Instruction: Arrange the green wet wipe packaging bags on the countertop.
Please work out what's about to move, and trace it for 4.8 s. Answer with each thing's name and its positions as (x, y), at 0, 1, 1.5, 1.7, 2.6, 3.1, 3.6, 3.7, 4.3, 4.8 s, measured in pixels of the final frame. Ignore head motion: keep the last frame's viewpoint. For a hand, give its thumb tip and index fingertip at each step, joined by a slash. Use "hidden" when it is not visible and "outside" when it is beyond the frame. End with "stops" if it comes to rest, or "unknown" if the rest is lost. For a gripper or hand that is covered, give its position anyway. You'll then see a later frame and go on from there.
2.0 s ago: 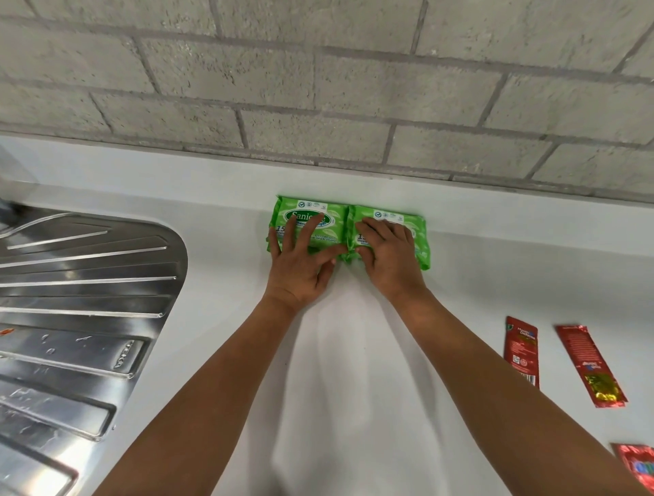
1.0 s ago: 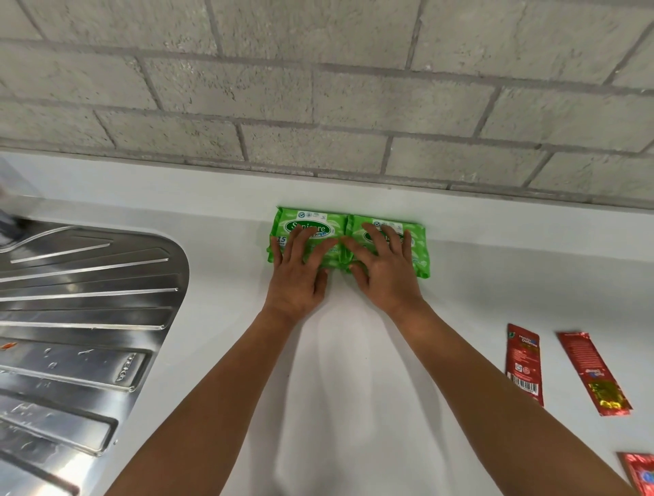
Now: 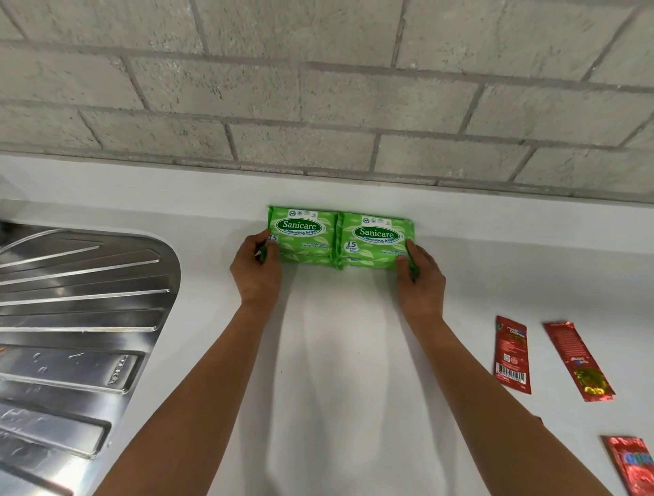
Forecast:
left hand: (269, 242)/(270, 232) (263, 247)/(261, 229) (301, 257)/(282, 224) (293, 250)/(278, 222) (248, 243)/(257, 230) (295, 261)/(272, 226) (295, 257)/(276, 228) (295, 259)/(274, 225) (279, 256)/(267, 228) (283, 293)/(274, 270)
right hand: (402, 257)/(408, 241) (395, 259)/(407, 245) (381, 258)/(399, 230) (381, 257)/(399, 231) (380, 257)/(399, 231) (381, 257)/(399, 231) (380, 258)/(400, 230) (379, 259)/(404, 228) (381, 258)/(405, 233) (405, 313)/(412, 293)

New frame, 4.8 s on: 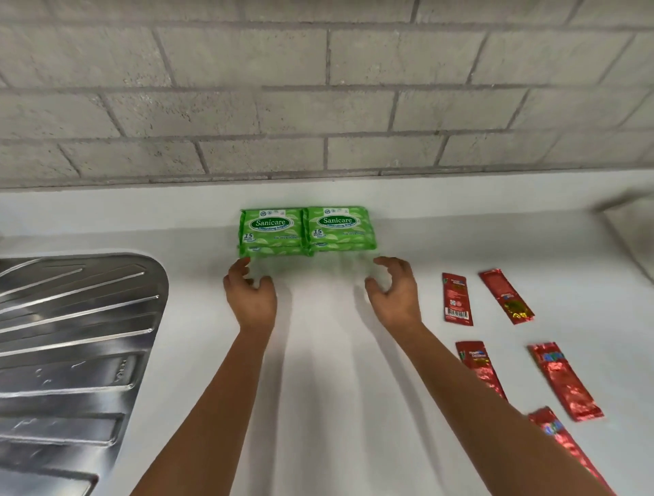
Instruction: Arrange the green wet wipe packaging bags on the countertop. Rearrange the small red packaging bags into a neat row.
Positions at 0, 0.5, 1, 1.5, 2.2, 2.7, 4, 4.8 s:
red Hapee toothpaste sachet: (457, 299) (457, 299) (457, 299) (457, 299) (463, 295) (456, 289) (459, 218) (485, 220)
left hand: (265, 282)/(255, 263) (340, 320)/(348, 301) (429, 329)/(437, 315) (482, 311)/(481, 299) (469, 304)/(439, 294) (450, 302)/(435, 293) (447, 230)/(464, 227) (467, 218)/(474, 219)
right hand: (371, 282)/(375, 265) (444, 332)/(448, 314) (535, 350)/(537, 336) (599, 330)/(593, 315) (559, 313)/(554, 292) (559, 313)/(555, 293) (476, 206)/(470, 190) (486, 195)/(482, 195)

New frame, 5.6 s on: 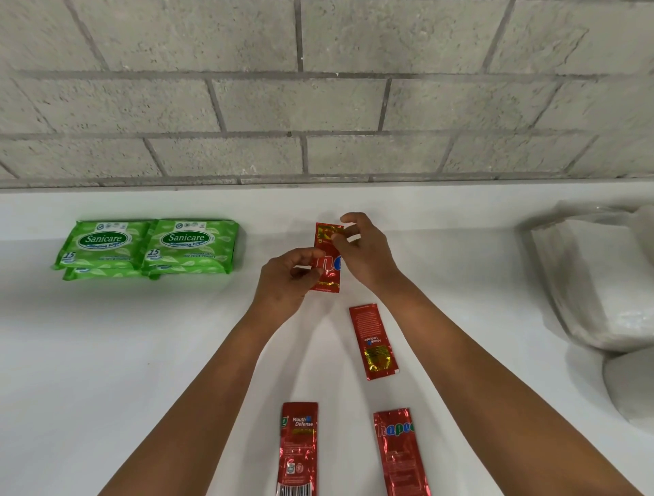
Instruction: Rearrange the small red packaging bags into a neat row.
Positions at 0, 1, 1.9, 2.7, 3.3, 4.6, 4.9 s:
red Hapee toothpaste sachet: (328, 258) (299, 253) stops
red Hapee toothpaste sachet with gold patch: (373, 341) (373, 341) (373, 341) (373, 341) (373, 340) (355, 284) (342, 249)
left hand: (317, 268)/(321, 254) (300, 265)/(295, 251) (295, 263)/(293, 249) (295, 265)/(287, 248) (371, 323)/(356, 295) (347, 279)/(335, 265) (337, 245)/(326, 233)
right hand: (335, 233)/(338, 221) (339, 274)/(339, 245) (339, 273)/(339, 246) (350, 261)/(349, 245) (418, 328)/(420, 304) (405, 311)/(403, 292) (362, 261)/(364, 236)

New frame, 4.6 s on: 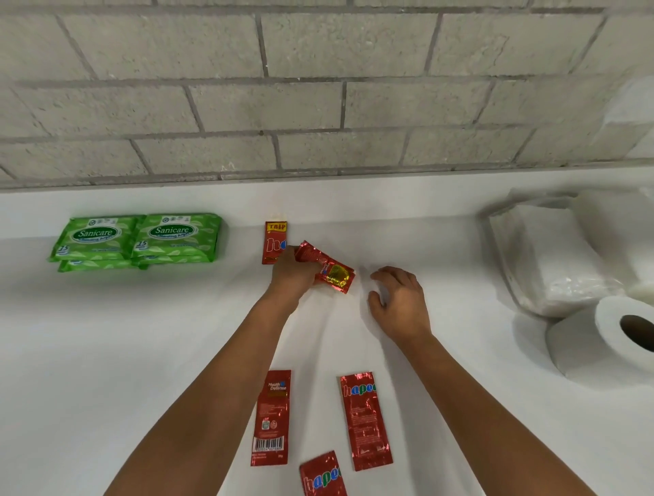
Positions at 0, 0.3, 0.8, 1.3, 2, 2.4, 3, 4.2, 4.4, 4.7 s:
red Hapee toothpaste sachet with gold patch: (325, 266) (313, 236) (308, 220) (325, 214) (319, 246) (317, 255) (308, 244) (298, 243) stops
left hand: (319, 263)/(309, 251) (308, 232)/(300, 222) (304, 213)/(306, 210) (311, 208)/(313, 208) (282, 238)/(284, 235) (264, 254)/(264, 243) stops
right hand: (372, 290)/(372, 273) (332, 246)/(333, 224) (320, 220)/(315, 209) (334, 200)/(333, 201) (325, 244)/(317, 231) (321, 251)/(318, 242) (308, 258)/(311, 252) (300, 266)/(301, 249) stops

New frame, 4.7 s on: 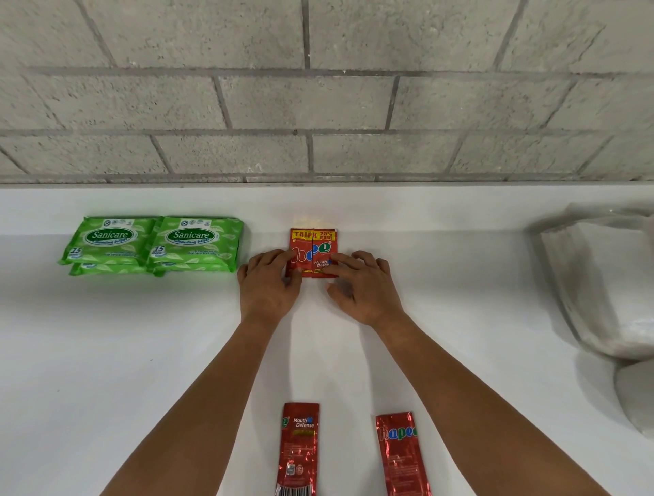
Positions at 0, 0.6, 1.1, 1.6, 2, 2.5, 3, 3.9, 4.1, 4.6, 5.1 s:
red Hapee toothpaste sachet: (298, 452) (298, 452) (298, 452) (298, 452) (298, 452) (298, 452) (298, 452) (301, 439) (308, 429) (333, 365) (335, 267)
left hand: (294, 267)/(289, 250) (290, 267)/(285, 250) (290, 266)/(285, 248) (293, 267)/(288, 251) (292, 268)/(288, 252) (290, 275)/(282, 251) (315, 384)/(295, 337) (301, 455)/(277, 424) (303, 451)/(287, 416) (321, 372)/(323, 359) (323, 263)/(335, 256)
right hand: (328, 284)/(325, 266) (330, 284)/(330, 267) (328, 285)/(329, 267) (326, 285)/(328, 264) (327, 285)/(328, 264) (346, 278)/(347, 254) (412, 369)/(412, 340) (433, 414)/(433, 375) (433, 414)/(434, 377) (422, 381)/(424, 346) (378, 272)/(367, 257)

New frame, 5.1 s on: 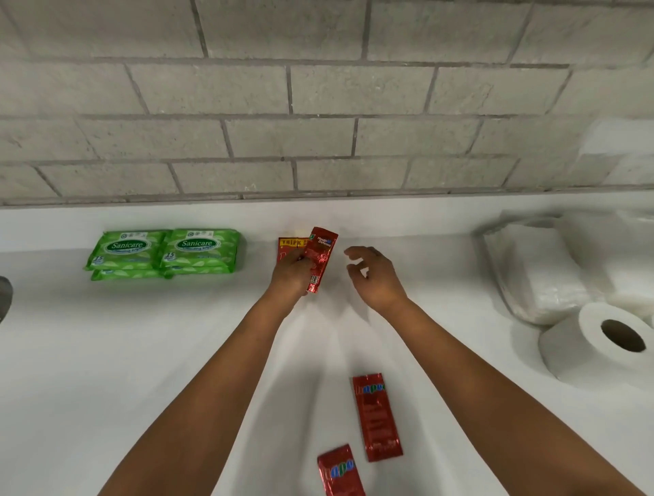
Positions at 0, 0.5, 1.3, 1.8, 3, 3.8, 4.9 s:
red Hapee toothpaste sachet: (317, 259) (323, 248) (343, 246) (336, 248) (335, 255) (330, 254) (327, 254)
left hand: (307, 257)/(317, 251) (314, 251)/(324, 254) (334, 247)/(337, 247) (327, 250)/(325, 245) (294, 270)/(285, 250) (295, 272)/(285, 251) (296, 272)/(300, 253)
right hand: (351, 263)/(342, 252) (337, 232)/(324, 223) (347, 233)/(347, 235) (347, 256)/(342, 241) (334, 273)/(336, 259) (332, 278)/(334, 262) (328, 280)/(325, 267)

